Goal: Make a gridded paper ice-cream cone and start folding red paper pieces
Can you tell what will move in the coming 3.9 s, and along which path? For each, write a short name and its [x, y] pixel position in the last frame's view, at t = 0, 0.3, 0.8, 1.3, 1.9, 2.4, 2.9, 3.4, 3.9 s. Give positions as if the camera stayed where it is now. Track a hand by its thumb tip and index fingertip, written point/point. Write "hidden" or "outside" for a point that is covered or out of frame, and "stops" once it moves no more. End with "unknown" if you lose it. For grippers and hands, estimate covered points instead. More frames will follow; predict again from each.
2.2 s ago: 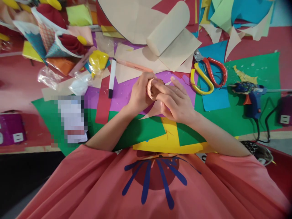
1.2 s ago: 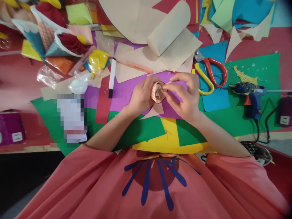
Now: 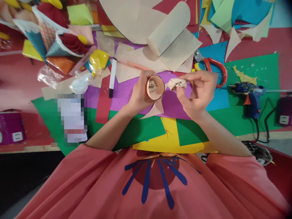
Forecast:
gridded paper cone: [155, 88] [159, 91] [161, 95] [159, 91] [157, 91] [160, 93] [159, 94] [160, 100] [160, 98]
crumpled beige paper wad: [176, 84] [166, 91] [163, 93] [160, 91] [160, 91] [160, 91] [159, 92] [161, 97] [161, 96]
left hand: [166, 94]/[159, 81] [166, 98]/[166, 81] [166, 101]/[167, 86] [167, 100]/[164, 81] [165, 96]/[161, 80] [166, 97]/[164, 83] [169, 97]/[165, 86] [169, 102]/[166, 97] [169, 101]/[165, 93]
right hand: [178, 87]/[181, 78] [171, 93]/[167, 89] [167, 95]/[163, 95] [164, 95]/[159, 92] [164, 95]/[158, 87] [161, 94]/[160, 90] [162, 96]/[163, 97] [156, 97]/[157, 85] [157, 96]/[155, 85]

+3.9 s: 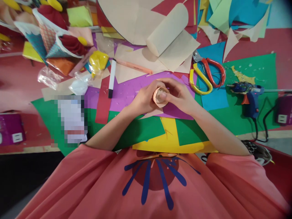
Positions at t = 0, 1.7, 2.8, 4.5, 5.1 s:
gridded paper cone: [160, 98] [154, 85] [153, 81] [156, 82] [157, 83]
crumpled beige paper wad: [161, 96] [154, 83] [154, 79] [159, 82] [160, 83]
blue hot glue gun: [249, 96] hidden [202, 72] [197, 77] [197, 78]
left hand: [168, 101]/[164, 93] [161, 91]/[154, 76] [154, 91]/[154, 76] [157, 92]/[155, 77] [155, 94]/[158, 77]

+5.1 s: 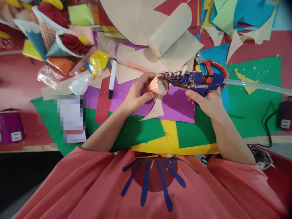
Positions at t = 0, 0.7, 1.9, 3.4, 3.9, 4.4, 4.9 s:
crumpled beige paper wad: [161, 85] [160, 84] [158, 84] [157, 86] [157, 87] [156, 88] [154, 89]
left hand: [156, 96]/[160, 79] [153, 92]/[154, 80] [150, 85]/[156, 82] [147, 82]/[156, 87] [145, 80]/[154, 87] [145, 77]/[153, 91] [146, 73]/[153, 89]

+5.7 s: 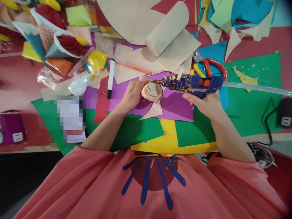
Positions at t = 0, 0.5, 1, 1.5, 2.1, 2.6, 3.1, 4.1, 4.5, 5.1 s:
gridded paper cone: [152, 91] [153, 88] [153, 91] [153, 92] [155, 89] [153, 82] [150, 76] [154, 84] [152, 88] [154, 90]
crumpled beige paper wad: [151, 90] [153, 87] [153, 90] [155, 91] [156, 87] [153, 81] [152, 75] [153, 84] [150, 87] [154, 89]
blue hot glue gun: [197, 84] [196, 84] [197, 84] [197, 85] [200, 82] [198, 81] [209, 77] [256, 92] [254, 95] [254, 95]
left hand: [143, 73]/[149, 94] [143, 74]/[152, 87] [143, 75]/[151, 89] [142, 77]/[152, 88] [144, 79]/[151, 90] [142, 82]/[154, 83] [145, 86]/[149, 73] [154, 91]/[151, 73] [158, 96]/[157, 81] [160, 96]/[158, 84]
right hand: [176, 94]/[180, 86] [177, 94]/[180, 88] [177, 93]/[182, 91] [179, 95]/[180, 89] [179, 91]/[183, 88] [180, 91]/[184, 86] [190, 87]/[195, 85] [241, 87]/[243, 76] [159, 108]/[147, 95] [153, 111]/[146, 96]

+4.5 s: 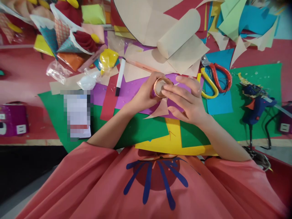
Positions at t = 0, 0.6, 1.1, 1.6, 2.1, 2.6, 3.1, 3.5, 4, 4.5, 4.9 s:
gridded paper cone: [162, 88] [163, 90] [163, 91] [164, 90] [164, 90] [165, 92] [166, 91] [165, 91] [165, 92] [168, 94] [168, 94]
crumpled beige paper wad: [161, 87] [163, 89] [163, 90] [163, 89] [164, 89] [164, 92] [165, 91] [164, 91] [164, 92] [166, 94] [166, 95]
left hand: [167, 96]/[167, 82] [168, 96]/[168, 85] [168, 98]/[168, 86] [170, 102]/[167, 80] [168, 100]/[166, 79] [169, 101]/[165, 80] [170, 100]/[166, 80] [169, 100]/[167, 78] [171, 102]/[168, 82] [168, 107]/[175, 93] [167, 105]/[175, 93]
right hand: [168, 108]/[158, 94] [161, 111]/[155, 96] [167, 106]/[157, 99] [166, 104]/[160, 95] [166, 105]/[159, 96] [172, 102]/[166, 95] [171, 101]/[163, 90] [177, 102]/[168, 96] [179, 102]/[165, 97] [178, 107]/[165, 93] [169, 106]/[161, 94]

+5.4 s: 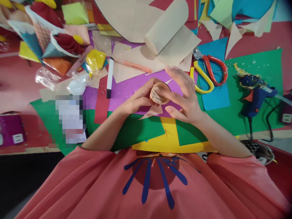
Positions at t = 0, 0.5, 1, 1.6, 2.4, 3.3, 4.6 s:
gridded paper cone: [159, 93] [159, 94] [158, 96] [159, 94] [161, 86] [163, 83] [156, 95]
crumpled beige paper wad: [157, 94] [158, 95] [157, 96] [158, 94] [160, 86] [166, 75] [156, 91]
left hand: [156, 104]/[163, 90] [156, 100]/[163, 91] [155, 99]/[161, 91] [156, 98]/[156, 87] [161, 98]/[154, 80] [161, 89]/[161, 78] [168, 108]/[163, 96]
right hand: [166, 104]/[154, 94] [166, 105]/[155, 94] [165, 106]/[153, 96] [168, 106]/[158, 100] [177, 91]/[173, 77] [164, 90]/[163, 82] [164, 106]/[154, 97]

